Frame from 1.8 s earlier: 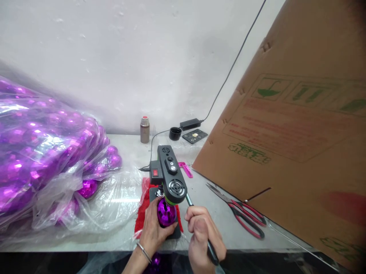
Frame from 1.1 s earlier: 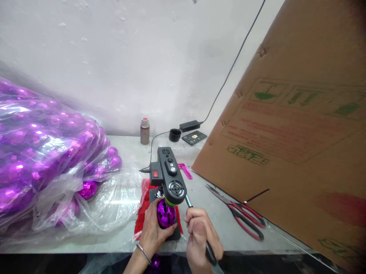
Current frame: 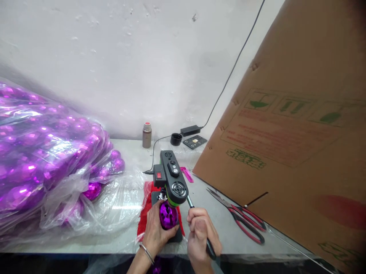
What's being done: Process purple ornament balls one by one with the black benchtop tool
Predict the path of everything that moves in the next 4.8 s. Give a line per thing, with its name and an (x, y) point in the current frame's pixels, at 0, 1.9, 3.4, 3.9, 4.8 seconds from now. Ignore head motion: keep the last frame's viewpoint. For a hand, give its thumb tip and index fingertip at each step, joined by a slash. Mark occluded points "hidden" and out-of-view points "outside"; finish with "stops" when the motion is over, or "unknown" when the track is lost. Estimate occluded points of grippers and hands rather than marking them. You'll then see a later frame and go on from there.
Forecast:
purple faceted ornament ball: (92, 190) (107, 190) (165, 215) (166, 215) (168, 213)
black benchtop drill press lever: (206, 240) (201, 224) (211, 228) (212, 228) (207, 237)
left hand: (174, 225)/(163, 202) (111, 189)/(103, 178) (167, 228)/(157, 204) (169, 227)/(161, 203) (173, 225)/(163, 202)
right hand: (197, 219)/(189, 234) (195, 214)/(190, 231) (200, 205)/(196, 227) (201, 202)/(196, 226) (199, 219)/(191, 234)

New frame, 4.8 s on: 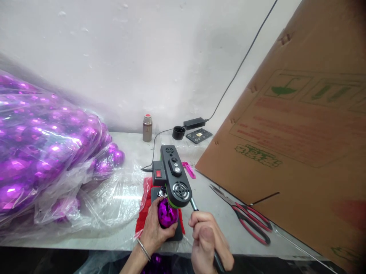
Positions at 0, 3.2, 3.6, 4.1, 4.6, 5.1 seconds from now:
purple faceted ornament ball: hidden (117, 172) (123, 187) (159, 212) (165, 212) (167, 213)
black benchtop drill press lever: (212, 247) hidden (209, 236) (218, 241) (217, 243) (214, 247)
left hand: (174, 222)/(163, 198) (119, 164)/(116, 164) (114, 179)/(123, 181) (163, 218)/(153, 197) (168, 223)/(162, 198) (173, 220)/(161, 198)

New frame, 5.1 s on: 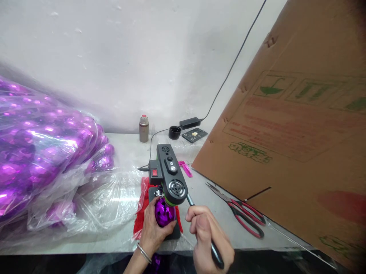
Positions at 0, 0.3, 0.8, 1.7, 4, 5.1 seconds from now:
purple faceted ornament ball: hidden hidden hidden hidden (126, 203) (150, 208)
left hand: (171, 219)/(158, 198) (172, 219)/(158, 199) (171, 219)/(159, 198) (171, 219)/(160, 198) (121, 195)/(128, 195) (155, 208)/(149, 196)

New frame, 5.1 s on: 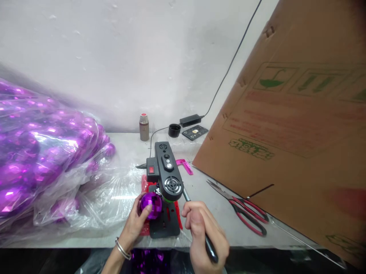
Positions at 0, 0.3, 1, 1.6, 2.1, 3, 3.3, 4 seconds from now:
purple faceted ornament ball: (150, 205) (150, 207) (160, 208) (151, 202) (159, 209) (166, 211) stops
black benchtop drill press lever: (205, 236) (205, 236) (208, 231) (208, 229) (208, 231) (204, 238) (202, 237) (201, 238)
left hand: (154, 205)/(150, 194) (149, 202)/(148, 194) (164, 214)/(156, 195) (147, 197)/(151, 191) (162, 214)/(156, 194) (170, 217)/(160, 198) stops
right hand: (194, 211)/(187, 230) (194, 210)/(187, 229) (194, 202)/(187, 222) (194, 201)/(189, 225) (194, 204)/(187, 224) (196, 216)/(186, 233) stops

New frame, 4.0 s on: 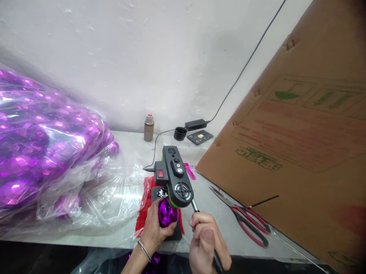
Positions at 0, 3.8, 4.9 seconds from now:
purple faceted ornament ball: hidden (114, 194) (166, 216)
black benchtop drill press lever: (211, 247) (210, 236) (220, 240)
left hand: (170, 220)/(162, 199) (112, 189)/(116, 189) (171, 230)/(162, 203)
right hand: (208, 226)/(192, 241) (204, 215)/(194, 233) (206, 211)/(198, 234)

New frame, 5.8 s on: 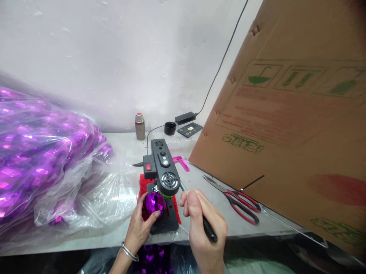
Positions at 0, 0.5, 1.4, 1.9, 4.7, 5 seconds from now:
purple faceted ornament ball: (154, 206) (160, 207) (163, 207) (165, 206) hidden hidden
purple faceted ornament ball: (106, 151) (106, 151) (106, 151) (106, 151) (111, 174) (113, 197)
black benchtop drill press lever: (203, 220) (204, 221) (199, 228) (198, 229) hidden (195, 220)
left hand: (156, 207)/(147, 193) (163, 210)/(154, 194) (169, 212)/(159, 193) (168, 212)/(159, 194) (110, 164)/(111, 168) (106, 193)/(111, 189)
right hand: (191, 195)/(185, 218) (191, 196)/(184, 218) (193, 209)/(183, 226) (193, 210)/(183, 228) unknown

